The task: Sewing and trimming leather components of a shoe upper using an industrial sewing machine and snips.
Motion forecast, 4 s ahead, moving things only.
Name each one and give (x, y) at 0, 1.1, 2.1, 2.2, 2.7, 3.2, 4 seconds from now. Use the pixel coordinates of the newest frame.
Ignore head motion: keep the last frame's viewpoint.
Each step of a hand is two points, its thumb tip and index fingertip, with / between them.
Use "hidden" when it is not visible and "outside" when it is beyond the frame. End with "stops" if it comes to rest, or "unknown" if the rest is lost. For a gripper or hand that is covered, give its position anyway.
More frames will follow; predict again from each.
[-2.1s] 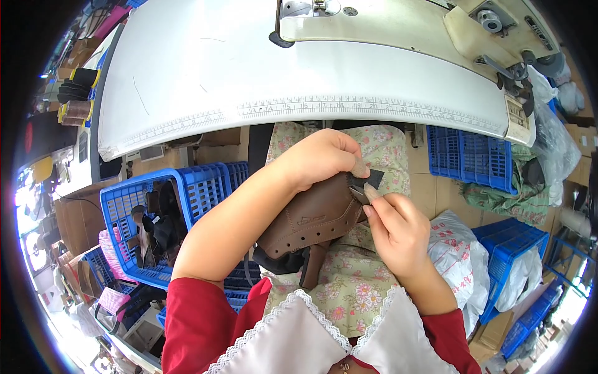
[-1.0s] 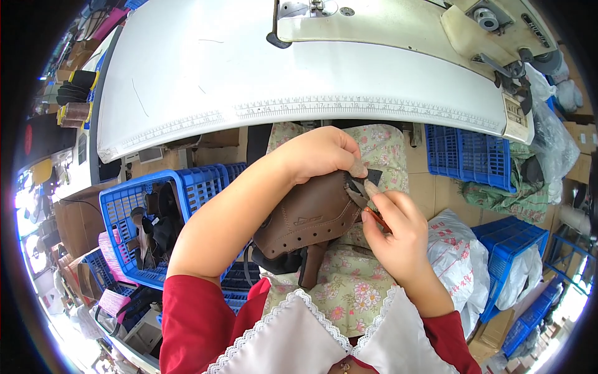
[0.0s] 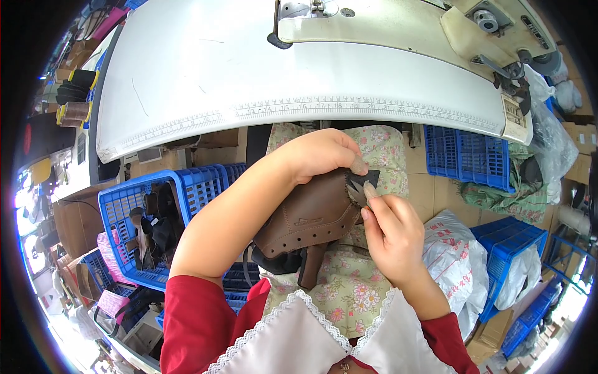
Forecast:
left hand: (363, 169)/(361, 173) (364, 168)/(362, 172) (371, 170)/(367, 173) stops
right hand: (368, 214)/(370, 193) (369, 208)/(371, 190) (372, 207)/(373, 193) (372, 207)/(374, 196) (374, 207)/(375, 191) (379, 208)/(384, 196) (382, 211)/(376, 185)

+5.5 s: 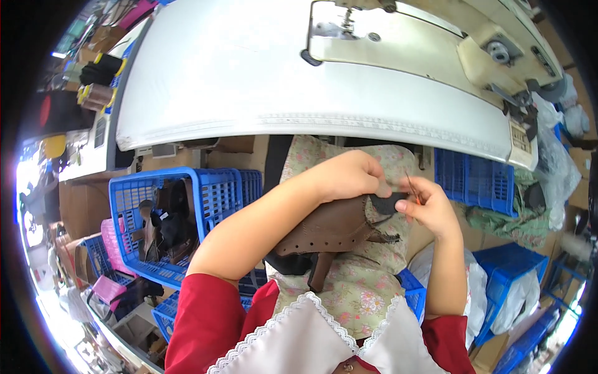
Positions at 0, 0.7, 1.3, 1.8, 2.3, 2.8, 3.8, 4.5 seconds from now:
brown leather shoe upper: (325, 230) (314, 218) (316, 215) (322, 207) (370, 243) (407, 240) (427, 227) (449, 232)
thread snips: (414, 192) (495, 149) (486, 132) (385, 224) (421, 240) (494, 281) (445, 266) (486, 266)
curved black strip: (387, 204) (448, 146) (452, 128) (457, 131) stops
left hand: (385, 190)/(376, 192) (351, 151)/(350, 169) (348, 141)/(348, 159) (337, 152)/(330, 162) (415, 192)/(393, 208) (450, 190)/(421, 199) (461, 192)/(441, 193) (473, 196)/(448, 192)
right hand: (398, 203)/(400, 179) (498, 133)/(492, 131) (473, 126)/(476, 109) (371, 239)/(372, 214) (405, 236)/(410, 242) (492, 267)/(486, 271) (435, 262)/(438, 265) (487, 257)/(484, 267)

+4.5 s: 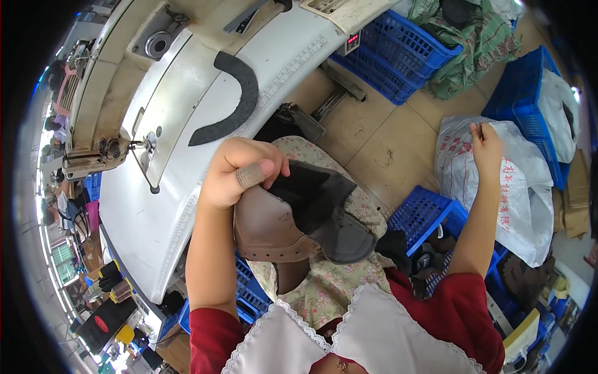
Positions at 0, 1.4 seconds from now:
brown leather shoe upper: (294, 217) (318, 222)
thread snips: (480, 134) (393, 218)
left hand: (271, 166)/(260, 186) (303, 188)/(275, 191)
right hand: (471, 124)/(480, 136) (375, 220)/(393, 216)

